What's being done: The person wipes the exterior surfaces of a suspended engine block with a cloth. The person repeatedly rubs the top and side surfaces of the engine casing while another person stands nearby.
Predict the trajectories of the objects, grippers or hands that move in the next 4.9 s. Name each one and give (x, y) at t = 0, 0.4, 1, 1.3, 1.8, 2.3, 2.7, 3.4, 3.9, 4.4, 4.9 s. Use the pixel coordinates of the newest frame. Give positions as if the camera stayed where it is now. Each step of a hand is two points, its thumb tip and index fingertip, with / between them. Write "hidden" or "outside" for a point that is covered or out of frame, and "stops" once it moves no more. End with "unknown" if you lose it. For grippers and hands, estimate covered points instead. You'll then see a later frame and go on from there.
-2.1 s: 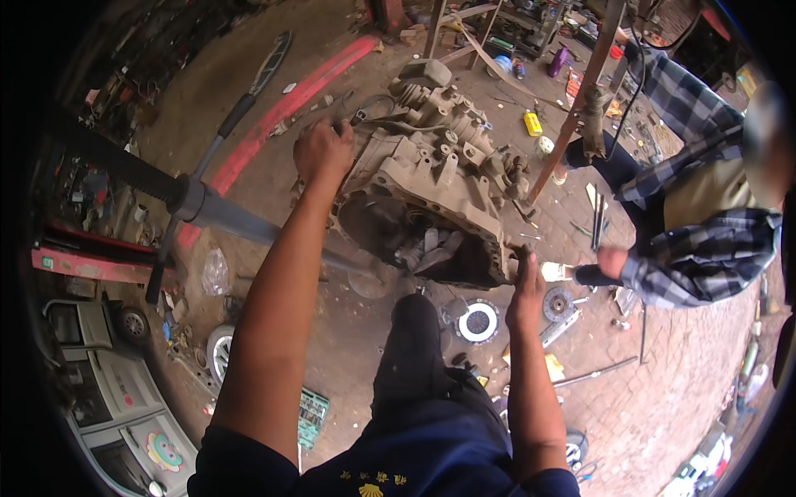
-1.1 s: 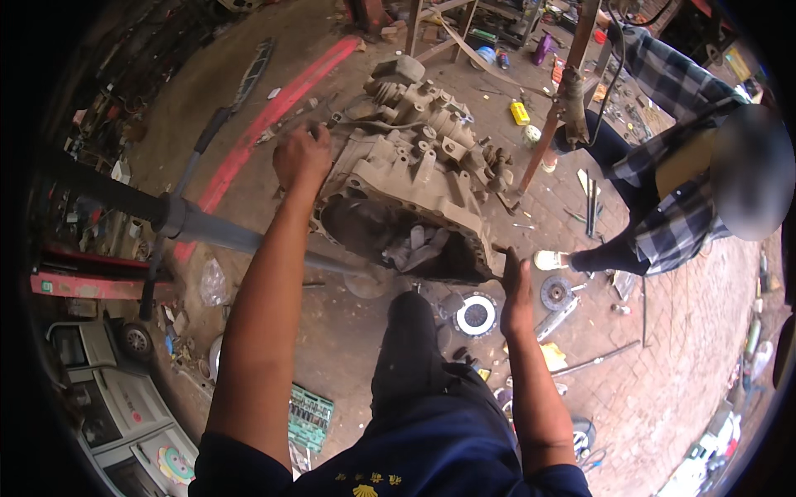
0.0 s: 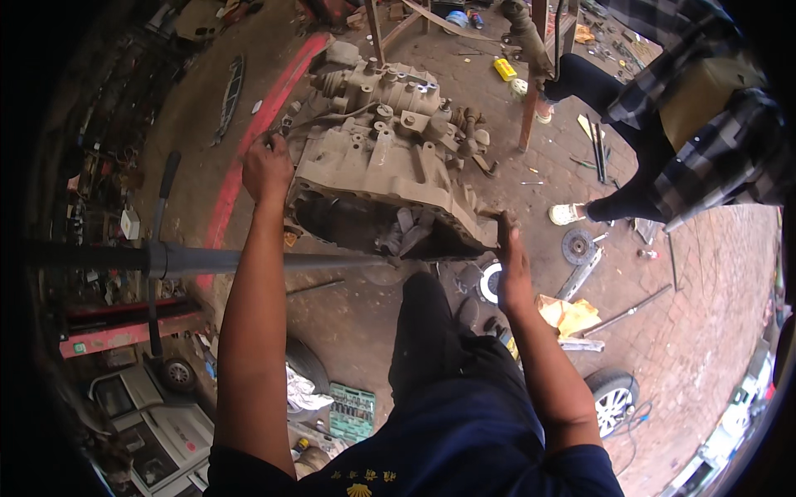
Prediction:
right hand: (515, 224)/(501, 212) (518, 232)/(504, 223) (522, 234)/(502, 215) (524, 233)/(503, 214) (524, 232)/(507, 211) (521, 237)/(504, 217) (512, 243)/(507, 225) (502, 221)/(503, 234) (499, 205)/(500, 212) (493, 211)/(498, 207) (494, 219)/(503, 217)

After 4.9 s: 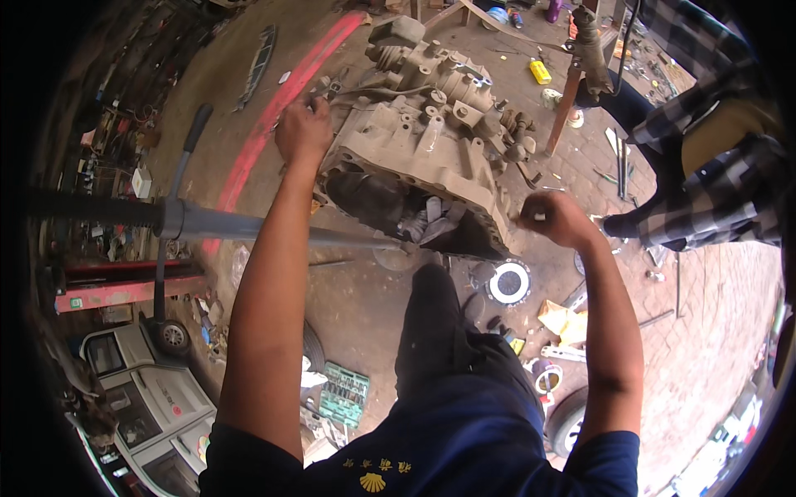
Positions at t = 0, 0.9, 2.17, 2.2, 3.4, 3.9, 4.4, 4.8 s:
right hand: (520, 219)/(529, 218) (525, 208)/(528, 204) (529, 211)/(527, 219) (530, 212)/(528, 220) (390, 262)/(394, 239) (363, 232)/(383, 211) (370, 212)/(389, 200) (369, 208)/(389, 199)

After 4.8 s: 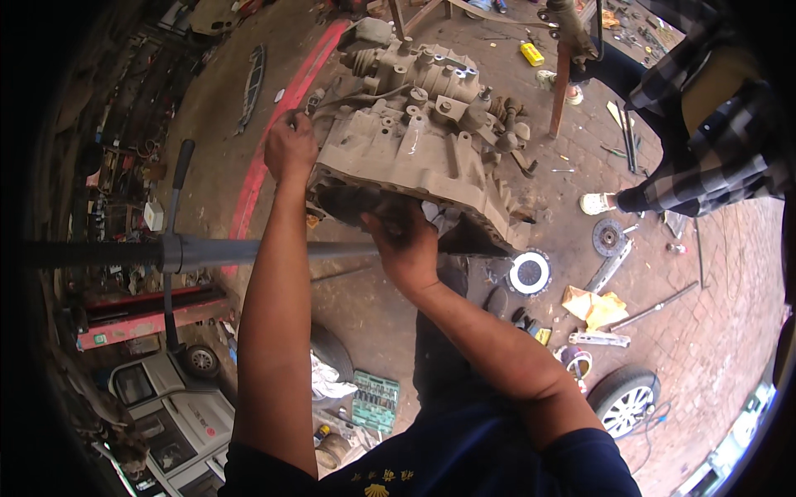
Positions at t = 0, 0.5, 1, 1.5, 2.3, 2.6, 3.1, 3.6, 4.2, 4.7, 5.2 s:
right hand: (365, 219)/(385, 206) (366, 216)/(386, 202) (366, 220)/(388, 201) (368, 223)/(389, 209) (369, 222)/(389, 210) (371, 222)/(387, 209) (369, 220)/(389, 204) (373, 217)/(387, 207) (384, 288)/(373, 268) (400, 241)/(387, 218) (431, 246)/(429, 231)

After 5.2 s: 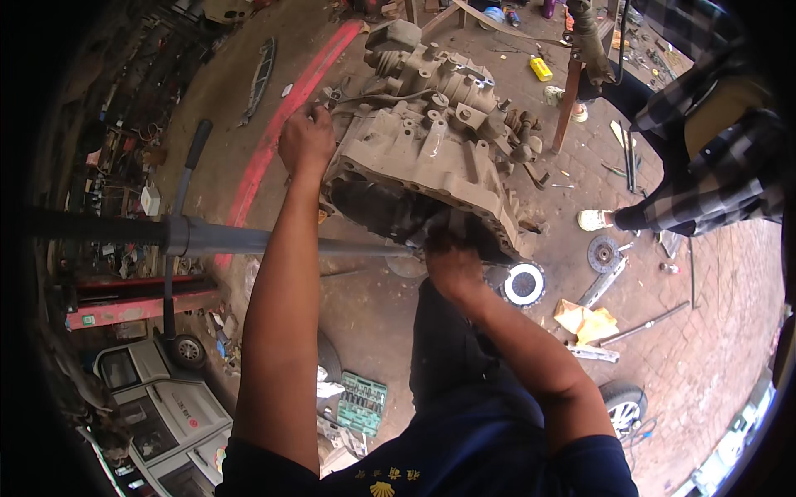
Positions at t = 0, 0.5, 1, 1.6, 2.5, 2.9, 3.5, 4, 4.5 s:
dirty grey cloth: (440, 232) (457, 310) (395, 81) (377, 84) stops
right hand: (430, 249)/(430, 235) (475, 285)/(475, 289) (458, 106)/(459, 101) (541, 190)/(541, 187) (542, 232)/(540, 221) (537, 231)/(535, 223) (532, 213)/(532, 216) stops

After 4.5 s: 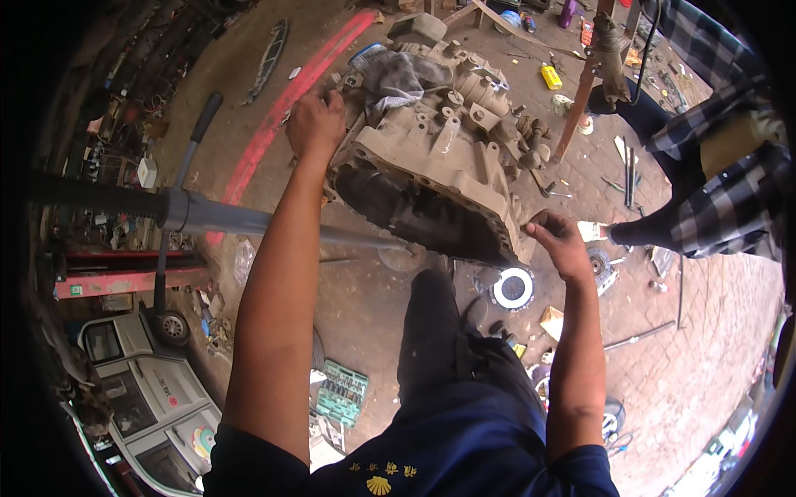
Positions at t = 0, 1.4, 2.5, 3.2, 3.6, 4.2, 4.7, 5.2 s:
left hand: (332, 90)/(327, 93) (332, 91)/(328, 92) (268, 83)/(265, 93) (288, 64)/(283, 75) (294, 71)/(290, 80) (312, 87)/(304, 93) (322, 88)/(317, 91) (323, 87)/(320, 87)
right hand: (530, 223)/(532, 226) (529, 228)/(530, 233) (501, 208)/(503, 205) (477, 187)/(481, 181) (482, 186)/(486, 179) (517, 219)/(522, 213) (527, 221)/(529, 223) (527, 219)/(529, 222)

